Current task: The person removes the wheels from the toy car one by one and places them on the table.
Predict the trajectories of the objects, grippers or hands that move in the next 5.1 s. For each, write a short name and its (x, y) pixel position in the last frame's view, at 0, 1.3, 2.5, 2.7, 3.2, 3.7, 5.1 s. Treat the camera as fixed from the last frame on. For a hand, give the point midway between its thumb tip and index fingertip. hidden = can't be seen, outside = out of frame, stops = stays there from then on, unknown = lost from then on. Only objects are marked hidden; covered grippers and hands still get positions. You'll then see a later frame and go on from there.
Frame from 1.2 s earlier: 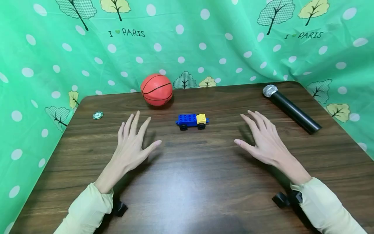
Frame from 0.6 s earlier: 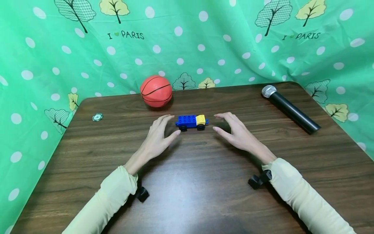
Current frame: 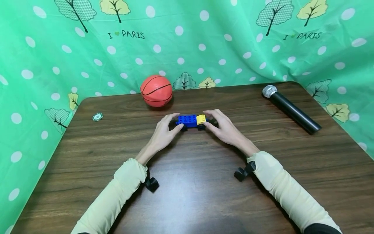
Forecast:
black toy wheel: (201, 127) (202, 124) (201, 116) (200, 117) hidden hidden hidden
black toy wheel: (184, 129) (184, 125) (200, 136) (200, 136) (202, 136) stops
left hand: (186, 119) (187, 116) (198, 117) (199, 118) stops
right hand: (210, 118) (209, 117) (207, 113) stops

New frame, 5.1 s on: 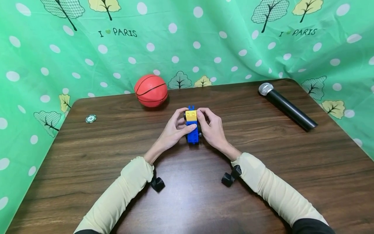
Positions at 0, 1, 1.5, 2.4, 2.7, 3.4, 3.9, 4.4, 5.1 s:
black toy wheel: hidden hidden (198, 114) (209, 113) (213, 111) stops
right hand: (202, 112) (206, 110) (205, 110) (213, 112) (217, 111) stops

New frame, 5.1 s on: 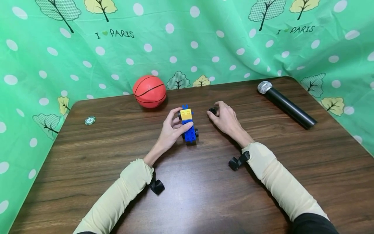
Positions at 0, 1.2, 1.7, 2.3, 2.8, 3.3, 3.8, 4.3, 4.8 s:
blue and yellow toy car: (188, 125) (185, 121) (187, 119) stops
black toy wheel: (179, 117) (178, 111) stops
right hand: (217, 108) (196, 128) (199, 124) (198, 123) (201, 124) (201, 126) (198, 125) (200, 124) (202, 123)

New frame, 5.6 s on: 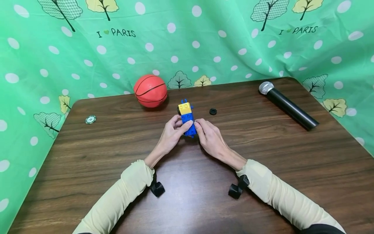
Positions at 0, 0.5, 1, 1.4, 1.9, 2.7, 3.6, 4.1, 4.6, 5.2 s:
black toy wheel: hidden hidden (202, 122) (206, 120) (212, 118) (220, 113) (223, 109) (222, 109) (222, 110) hidden
black toy wheel: (179, 110) (180, 110) hidden hidden hidden (178, 109) (178, 110) (179, 110) (181, 109) (188, 109)
right hand: (201, 125) (202, 126) (205, 121) (209, 120) (216, 118) (223, 113) (226, 110) (226, 109) (227, 108) (218, 105)

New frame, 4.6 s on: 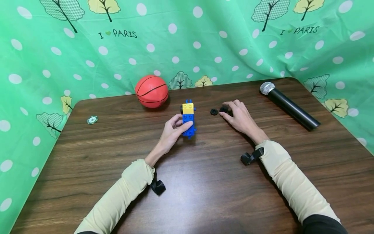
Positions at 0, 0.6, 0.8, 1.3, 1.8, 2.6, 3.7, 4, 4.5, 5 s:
blue and yellow toy car: (188, 120) (192, 122) (195, 122) (196, 119) (192, 123) (189, 131) stops
black toy wheel: hidden (181, 127) (183, 126) (184, 114) (190, 111) (195, 118) hidden hidden (210, 117) (203, 118)
black toy wheel: (182, 109) (189, 109) (195, 110) (206, 111) (204, 126) (197, 139) (200, 140) stops
right hand: (228, 108) (219, 105) (212, 106) (210, 113) (204, 129) (202, 124) (200, 117) (202, 118) (206, 114) (205, 115)

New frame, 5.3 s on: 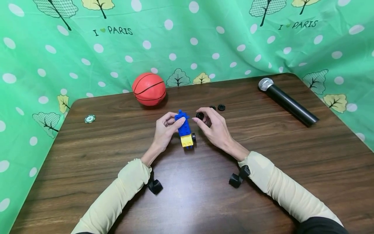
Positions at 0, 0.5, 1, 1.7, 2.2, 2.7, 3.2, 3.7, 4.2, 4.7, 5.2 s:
blue and yellow toy car: (184, 130) (182, 130) (182, 130) (182, 131) (182, 132) (181, 131) (182, 132) (182, 132) (183, 132) (183, 127) (182, 119)
black toy wheel: (200, 116) (199, 116) (205, 115) (221, 109) (229, 105) stops
black toy wheel: (193, 137) (192, 138) (192, 138) (191, 140) (191, 140) (191, 140) (191, 140) (191, 140) (192, 140) (193, 134) (191, 128)
right hand: (201, 116) (202, 117) (208, 115) (224, 108) (233, 104) (235, 105) (234, 105) (235, 104) (218, 115) (197, 129) (196, 124)

